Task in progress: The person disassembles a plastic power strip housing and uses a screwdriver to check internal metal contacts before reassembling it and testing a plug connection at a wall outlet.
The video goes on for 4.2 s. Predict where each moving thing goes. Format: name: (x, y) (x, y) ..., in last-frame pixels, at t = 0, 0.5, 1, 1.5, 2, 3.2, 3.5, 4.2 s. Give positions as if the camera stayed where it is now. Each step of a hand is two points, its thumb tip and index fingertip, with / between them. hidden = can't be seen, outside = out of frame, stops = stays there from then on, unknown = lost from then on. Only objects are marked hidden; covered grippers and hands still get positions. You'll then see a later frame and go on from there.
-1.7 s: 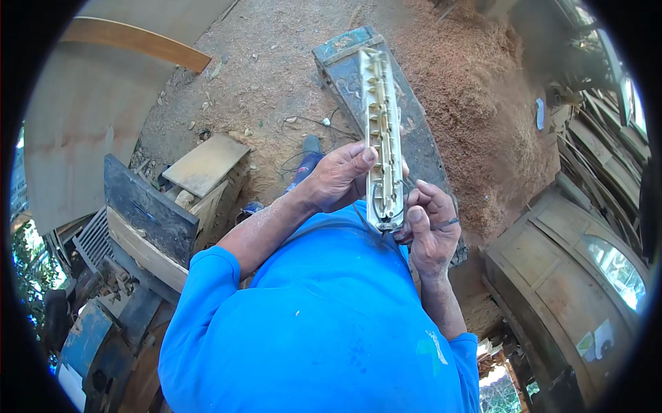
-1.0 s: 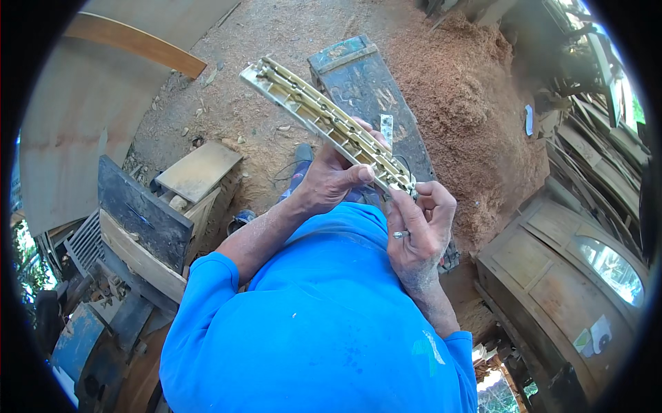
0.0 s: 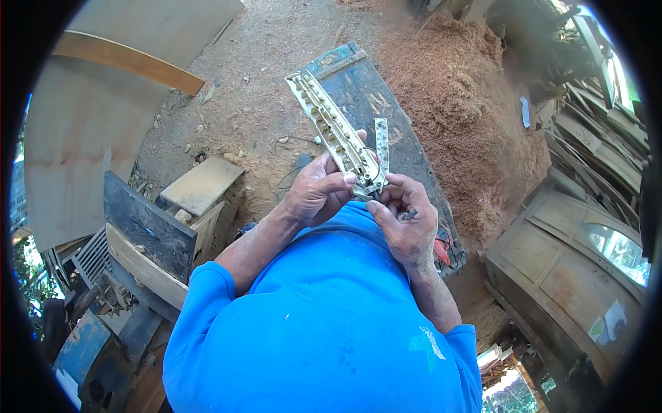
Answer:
power strip base with brass contacts: (336, 134) (313, 120) (314, 120) (339, 130) (343, 143) (297, 98) (336, 114) (363, 116)
screwdriver with stars-and-stripes handle: (408, 216) (403, 220) (405, 221) (404, 212) (402, 210) (369, 198) (391, 171) (396, 170)
left hand: (354, 180)/(361, 135) (365, 202)/(369, 135) (371, 210)/(375, 146) (349, 171)/(372, 138) (323, 155)/(370, 146) (287, 126)/(327, 110) (308, 137)/(347, 135) (336, 141)/(349, 136)
right hand: (373, 205)/(384, 178) (379, 210)/(379, 210) (382, 211)/(383, 214) (374, 202)/(372, 200) (364, 202)/(368, 196) (349, 200)/(351, 192) (377, 141)/(369, 133) (375, 135)/(361, 133)

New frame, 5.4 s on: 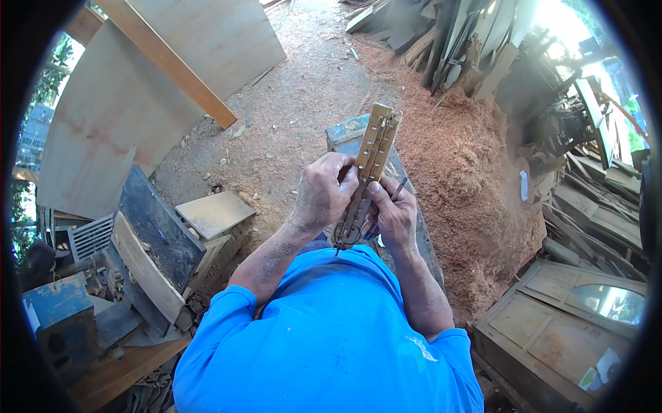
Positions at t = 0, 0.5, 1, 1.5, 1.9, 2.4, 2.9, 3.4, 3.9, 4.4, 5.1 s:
power strip base with brass contacts: (366, 173) (356, 179) (359, 178) (365, 172) (373, 186) (373, 191) (372, 195) (371, 202) (345, 206) (341, 211) (353, 213)
screwdriver with stars-and-stripes handle: (385, 212) (376, 197) (383, 202) (391, 197) (382, 213) (375, 222) (372, 225) (371, 228) (360, 235) (368, 236) (382, 234)
left hand: (354, 170)/(354, 163) (341, 173)/(344, 165) (343, 173)/(347, 168) (349, 172)/(352, 162) (360, 192)/(359, 174) (361, 193)/(363, 179) (363, 195)/(364, 183) (363, 204)/(361, 197) (332, 205)/(337, 210) (326, 206)/(336, 206) (337, 212)/(347, 205)
right hand: (376, 185)/(366, 187) (361, 187)/(358, 189) (369, 187)/(362, 185) (373, 182)/(364, 184) (383, 190)/(371, 184) (385, 198)/(374, 187) (383, 197)/(371, 189) (377, 203)/(366, 198) (355, 207)/(343, 205) (353, 212)/(349, 219) (365, 217)/(357, 218)

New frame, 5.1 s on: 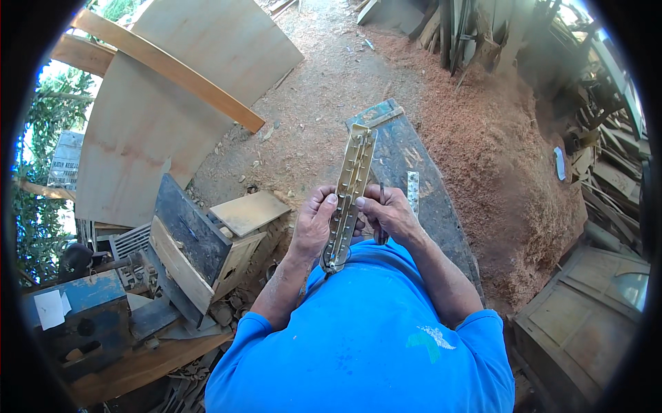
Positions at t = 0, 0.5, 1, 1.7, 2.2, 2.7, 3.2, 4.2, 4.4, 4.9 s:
screwdriver with stars-and-stripes handle: (381, 217) (388, 207) (381, 212) (394, 192) (395, 188) (392, 175) (395, 169) (389, 179) (389, 176) (384, 177)
left hand: (332, 196)/(343, 189) (340, 202)/(350, 197) (347, 210)/(348, 202) (347, 211)/(348, 203) (342, 208)/(345, 202) (341, 210)/(343, 203) (344, 217)/(344, 207) (333, 211)/(341, 205) (337, 204)/(341, 196) (341, 194)/(342, 181)
right hand: (360, 200)/(355, 201) (367, 180)/(365, 182) (365, 187)/(370, 187) (379, 169)/(379, 174) (375, 168)/(376, 171) (371, 167)/(373, 167) (379, 160)/(376, 168) (363, 157)/(367, 144) (363, 157)/(365, 144) (357, 159)/(363, 147)

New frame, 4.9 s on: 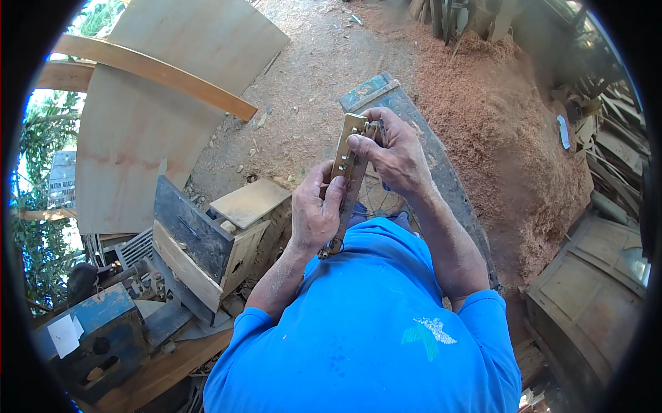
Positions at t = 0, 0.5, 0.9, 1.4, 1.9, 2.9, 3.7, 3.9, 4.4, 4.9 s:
power strip base with brass contacts: (345, 184) (345, 180) (340, 188) (362, 181) (353, 180) (354, 138) (335, 141) (362, 140) (377, 165) (364, 162)
screwdriver with stars-and-stripes handle: (385, 155) (381, 133) hidden hidden hidden (354, 134) (443, 227) (444, 216) (448, 192) (448, 201)
left hand: (339, 177)/(340, 162) (343, 166)/(343, 164) (339, 172)/(340, 172) (353, 172)/(356, 169) (343, 184)/(344, 179) (311, 162)/(346, 167) (317, 148)/(350, 148) (350, 148)/(378, 154) (357, 173)/(379, 182) (332, 182)/(358, 190)
right hand: (353, 138)/(358, 124) (355, 136)/(361, 121) (354, 145)/(359, 128) (370, 134)/(372, 127) (349, 144)/(359, 115) (325, 104)/(328, 93) (435, 203)/(437, 201) (446, 203)/(452, 196) (436, 194)/(440, 186) (342, 256)/(337, 231)

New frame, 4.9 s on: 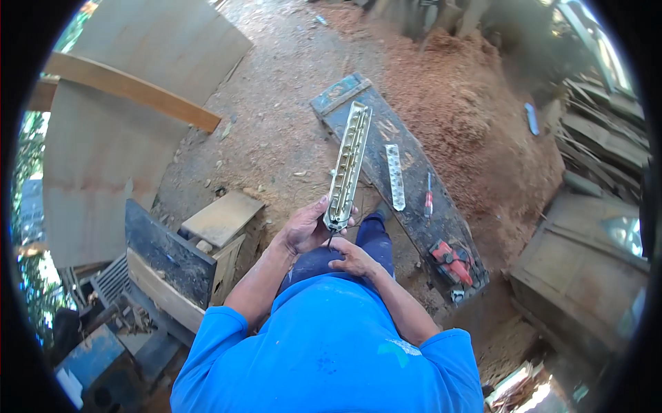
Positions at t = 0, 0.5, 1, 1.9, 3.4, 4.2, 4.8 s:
power strip base with brass contacts: (348, 167) (439, 211) (471, 296) (505, 345) (470, 225) stops
left hand: (322, 193)/(349, 198) (404, 293)/(429, 289) (438, 388)/(455, 377) (501, 382)/(499, 383) (546, 258)/(543, 248) (635, 251)/(635, 240) unknown
right hand: (334, 266)/(325, 242) (398, 324)/(434, 311) (425, 388)/(451, 396) (483, 392)/(496, 399) (490, 354)/(490, 352) (559, 304)/(557, 305) (564, 339)/(564, 339)

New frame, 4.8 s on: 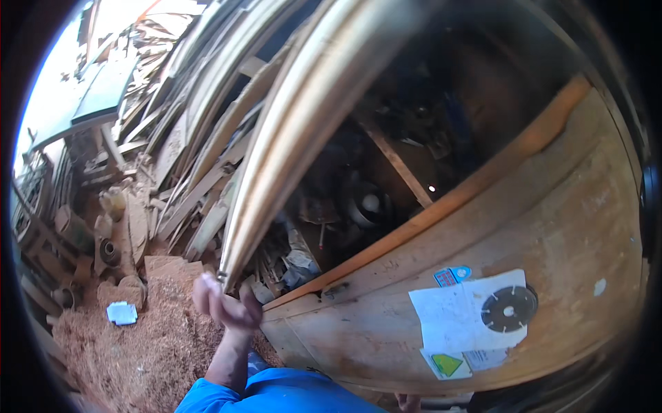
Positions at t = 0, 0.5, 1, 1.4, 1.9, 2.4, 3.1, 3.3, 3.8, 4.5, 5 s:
wooden cabinet door with oval mirror: (295, 134) hidden hidden hidden hidden hidden (225, 283) stops
left hand: (264, 284)/(241, 271) (390, 167)/(405, 155) unknown
right hand: (396, 389)/(396, 389) (366, 402)/(365, 401) outside outside outside outside outside outside outside outside outside

